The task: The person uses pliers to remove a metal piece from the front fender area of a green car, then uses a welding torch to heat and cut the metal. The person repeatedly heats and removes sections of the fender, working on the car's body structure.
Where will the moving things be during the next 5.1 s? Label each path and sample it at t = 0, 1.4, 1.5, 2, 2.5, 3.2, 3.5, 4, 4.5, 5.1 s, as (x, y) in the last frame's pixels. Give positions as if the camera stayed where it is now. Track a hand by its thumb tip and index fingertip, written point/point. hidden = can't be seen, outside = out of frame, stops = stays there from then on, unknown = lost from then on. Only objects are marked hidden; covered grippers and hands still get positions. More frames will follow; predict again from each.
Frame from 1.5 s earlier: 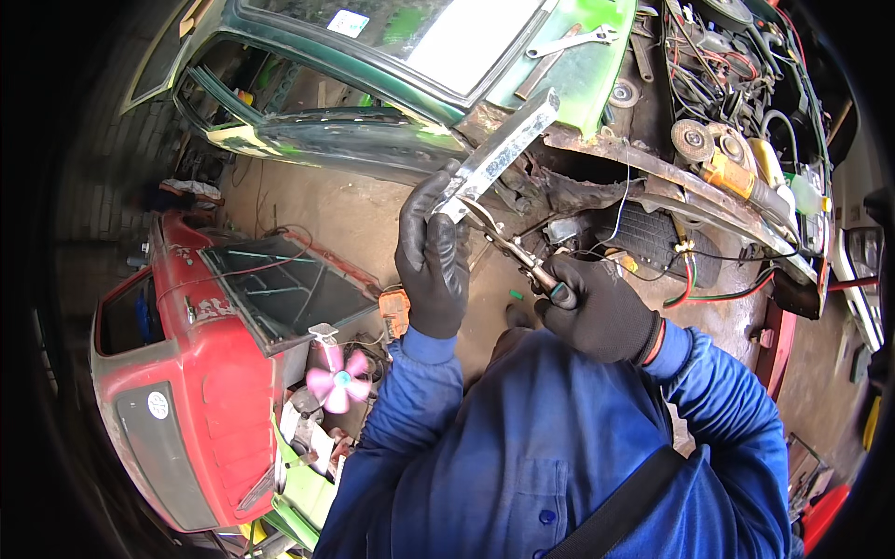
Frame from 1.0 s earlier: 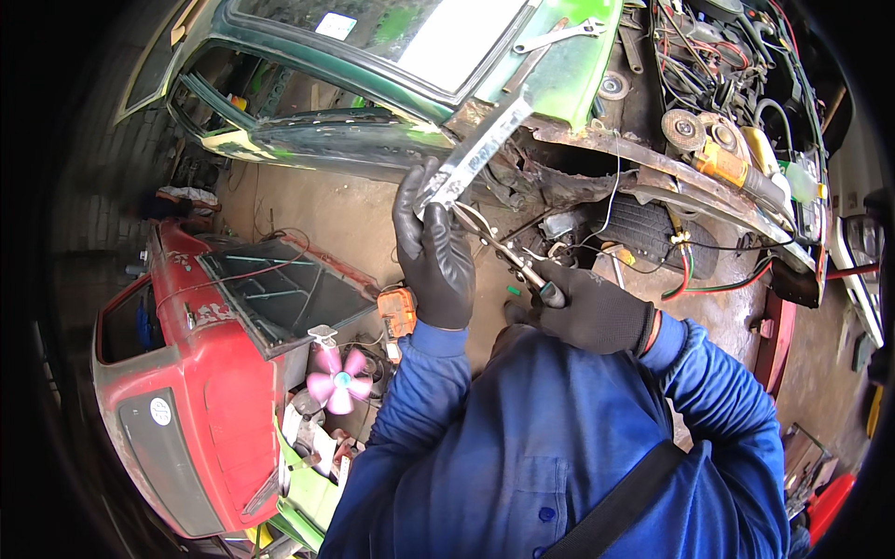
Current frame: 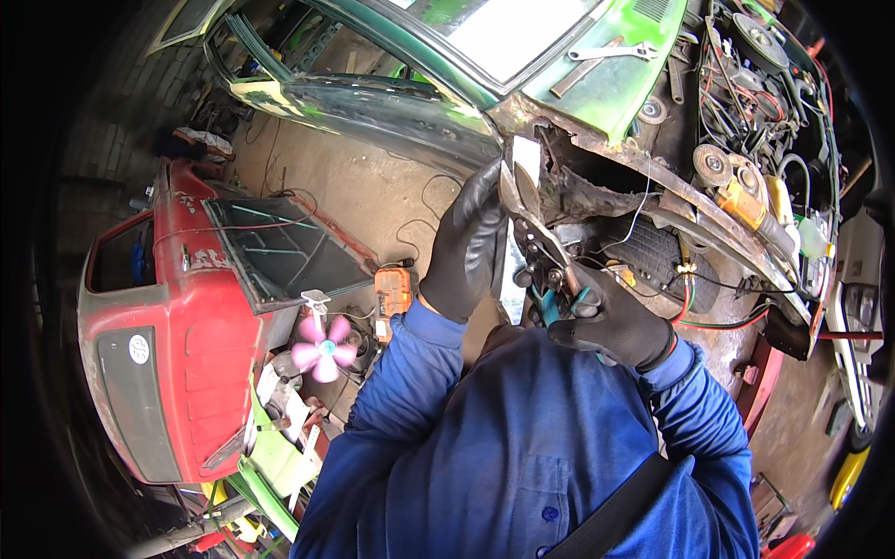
silver sheet metal strip: (520, 224) (501, 196) (502, 196) (503, 201) (507, 205) (507, 208) (512, 213) (522, 218) (519, 212) (547, 246)
teal-handled tin snips: (543, 249) (561, 253) (561, 250) (560, 254) (563, 257) (556, 253) (561, 260) (568, 263) (559, 265) (615, 222)
left hand: (489, 193)/(508, 162) (519, 228)/(500, 177) (517, 230)/(500, 177) (520, 233)/(498, 181) (526, 238)/(508, 183) (512, 239)/(503, 183) (521, 248)/(510, 196) (527, 245)/(515, 192) (531, 242)/(521, 189) (544, 270)/(541, 214)
right hand: (549, 334)/(534, 293) (579, 313)/(572, 246) (579, 312)/(573, 245) (582, 311)/(574, 240) (589, 309)/(578, 247) (569, 309)/(561, 272) (565, 318)/(562, 287) (561, 304)/(569, 283) (558, 296)/(573, 295) (590, 284)/(589, 257)

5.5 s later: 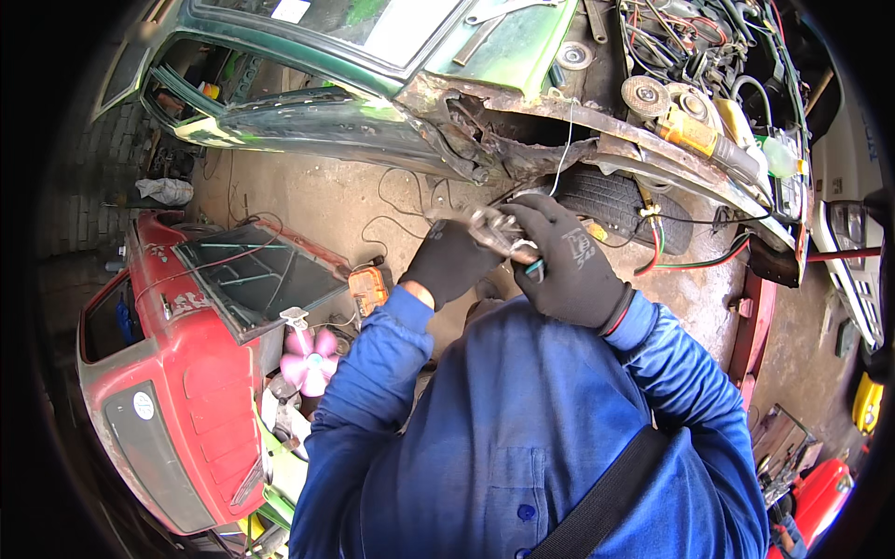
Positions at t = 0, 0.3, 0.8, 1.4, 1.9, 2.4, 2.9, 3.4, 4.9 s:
silver sheet metal strip: (489, 226) (489, 224) (447, 251) (467, 217) (529, 174) (526, 176) (524, 178) (465, 291) (476, 200)
teal-handled tin snips: (512, 246) (589, 184) (505, 267) (538, 279) (607, 325) (628, 313) (625, 288) (645, 17) (572, 57)
left hand: (508, 254)/(506, 228) (504, 238)/(492, 198) (423, 211)/(453, 195) (472, 187)/(480, 187) (526, 168)/(526, 166) (524, 159)/(523, 166) (522, 165)/(520, 170) (465, 291)/(466, 293) (464, 172)/(482, 179)
right hand: (523, 258)/(514, 204) (577, 250)/(563, 221) (528, 304)/(495, 253) (553, 312)/(553, 284) (604, 355)/(612, 338) (633, 343)/(637, 323) (632, 319)/(637, 297) (670, 72)/(675, 42) (493, 227)/(475, 205)

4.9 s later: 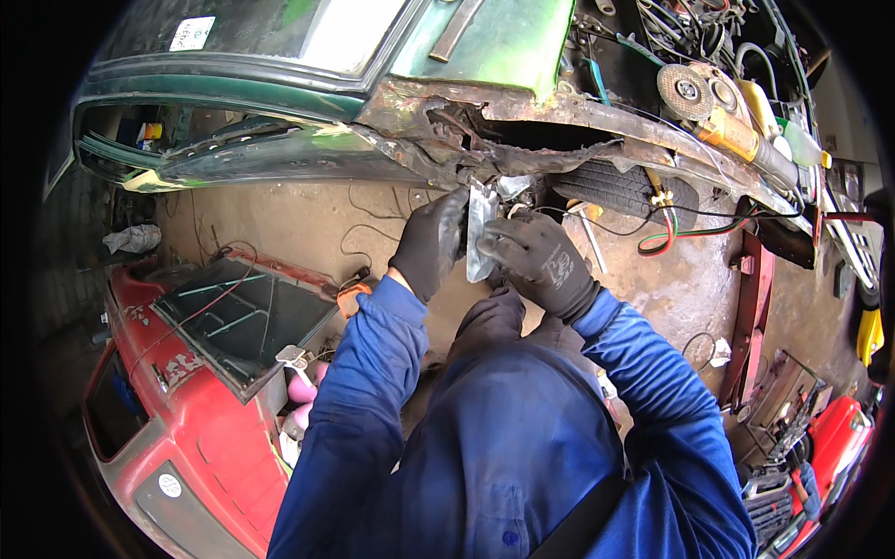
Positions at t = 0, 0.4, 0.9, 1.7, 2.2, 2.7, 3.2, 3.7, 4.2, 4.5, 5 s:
silver sheet metal strip: (480, 231) (493, 143) (466, 225) (480, 216) (451, 231) (437, 212) (484, 136) (501, 105) stops
silver adjustable wrench: outside outside outside outside outside outside outside (567, 119) (549, 115) (545, 112) (542, 104)
left hand: (459, 195)/(479, 198) (435, 189)/(448, 183) (472, 207)/(484, 196) (478, 206)/(488, 200) (449, 225)/(459, 217) (433, 200)/(444, 197) (485, 140)/(477, 116) (500, 110)/(489, 85) stops
right hand: (506, 262)/(483, 242) (490, 154)/(492, 143) (500, 277)/(474, 249) (544, 49)/(546, 29) outside outside (613, 63)/(604, 38) (576, 170)/(582, 117) (564, 171)/(562, 110) (558, 170)/(560, 105) (553, 170)/(556, 106)

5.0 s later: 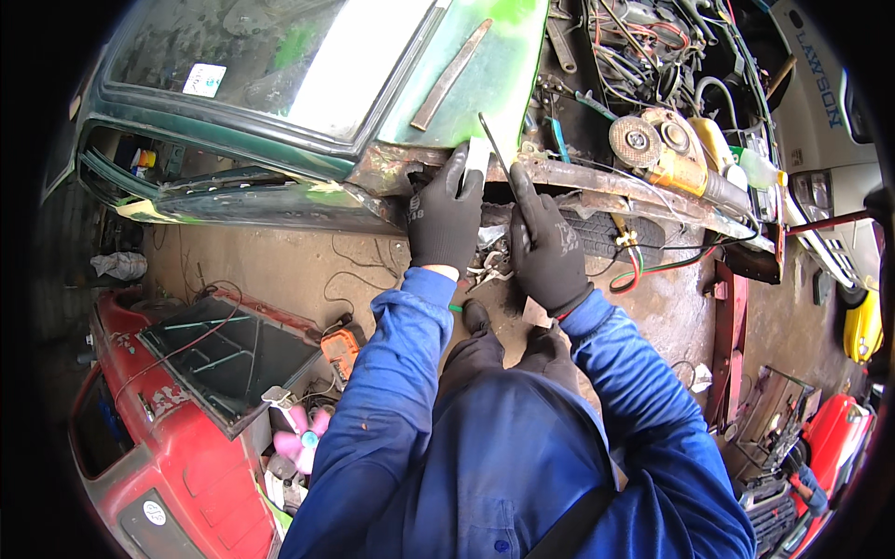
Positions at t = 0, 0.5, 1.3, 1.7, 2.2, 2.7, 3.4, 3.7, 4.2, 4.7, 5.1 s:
silver sheet metal strip: (475, 164) (448, 229) (438, 262) (444, 308) (452, 236) (420, 189) (422, 183) (417, 191) (415, 186) (416, 183) (413, 177)
silver adjustable wrench: (505, 168) (510, 51) (492, 61) stops
left hand: (476, 174)/(458, 153) (450, 202)/(457, 192) (427, 225)/(463, 225) (453, 281)/(470, 289) (400, 239)/(404, 228) (431, 201)/(419, 196) (463, 306)/(459, 302) (504, 407)/(507, 402) (502, 342)/(501, 330) (429, 199)/(394, 181) (420, 187)/(390, 166)
right hand: (517, 223)/(518, 167) (490, 86)/(507, 64) (486, 82)/(490, 51) (503, 297)/(472, 271) (470, 246)/(470, 233) (444, 213)/(445, 202) (444, 208)/(447, 199) (443, 215)/(440, 202) (442, 214)/(447, 206) (433, 198)/(436, 192) (427, 192)/(429, 184)

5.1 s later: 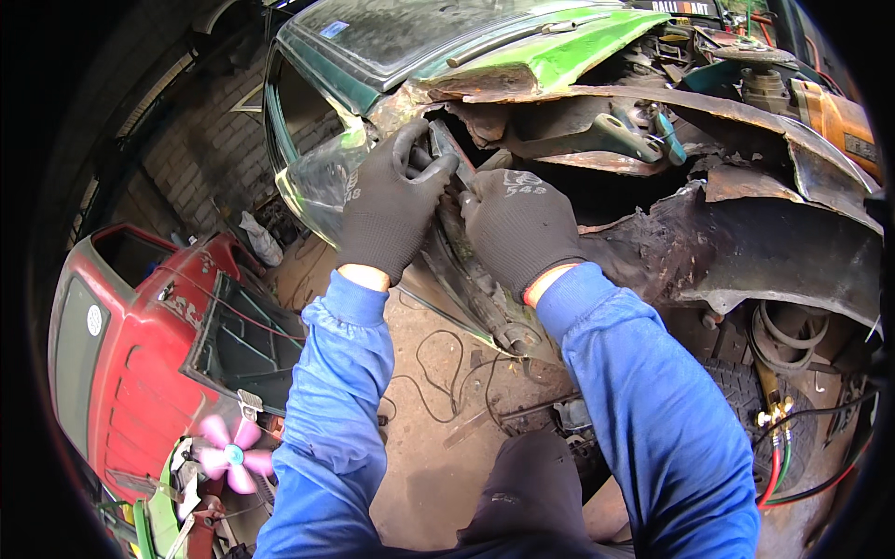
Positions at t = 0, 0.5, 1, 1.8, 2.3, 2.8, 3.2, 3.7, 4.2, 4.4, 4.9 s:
silver sheet metal strip: (452, 157) (451, 157) (452, 157) (442, 139) (473, 184) stops
left hand: (449, 162)/(425, 126) (442, 163)/(422, 128) (443, 163)/(421, 125) (437, 195)/(468, 167) (434, 175)/(466, 167) (432, 170)/(466, 161) (421, 165)/(459, 154) (416, 172)/(456, 160) (426, 185)/(461, 173) (423, 184)/(459, 173) (430, 178)/(462, 168)
right hand: (468, 194)/(482, 199) (472, 207)/(475, 205) (466, 202)/(474, 198) (468, 206)/(480, 204) (534, 207)/(518, 176) (588, 227)/(584, 201) (581, 225)/(578, 199) (576, 233)/(576, 210) (575, 239)/(576, 207) (573, 242)/(574, 208) (573, 235)/(581, 216)

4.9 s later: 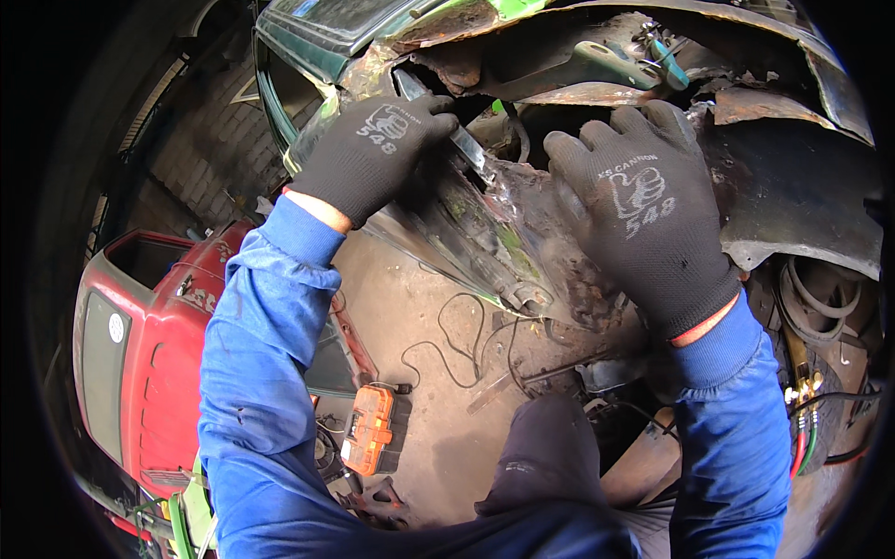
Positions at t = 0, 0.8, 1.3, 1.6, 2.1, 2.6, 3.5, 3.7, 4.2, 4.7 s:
silver sheet metal strip: (456, 134) (465, 146) (465, 143) (469, 143) (477, 151) (475, 153) (467, 148) stops
left hand: (411, 136)/(446, 121) (428, 138)/(458, 126) (429, 128)/(455, 113) (420, 127)/(456, 112) (428, 139)/(460, 124) (419, 145)/(459, 122) (421, 140)/(454, 125) (419, 142)/(449, 127) (416, 142)/(449, 127) (426, 142)/(458, 126)
right hand: (565, 179)/(573, 158) (579, 169)/(567, 138) (577, 170)/(571, 141) (578, 166)/(572, 138) (578, 165)/(573, 139) (577, 165)/(571, 136) (574, 176)/(569, 143) stops

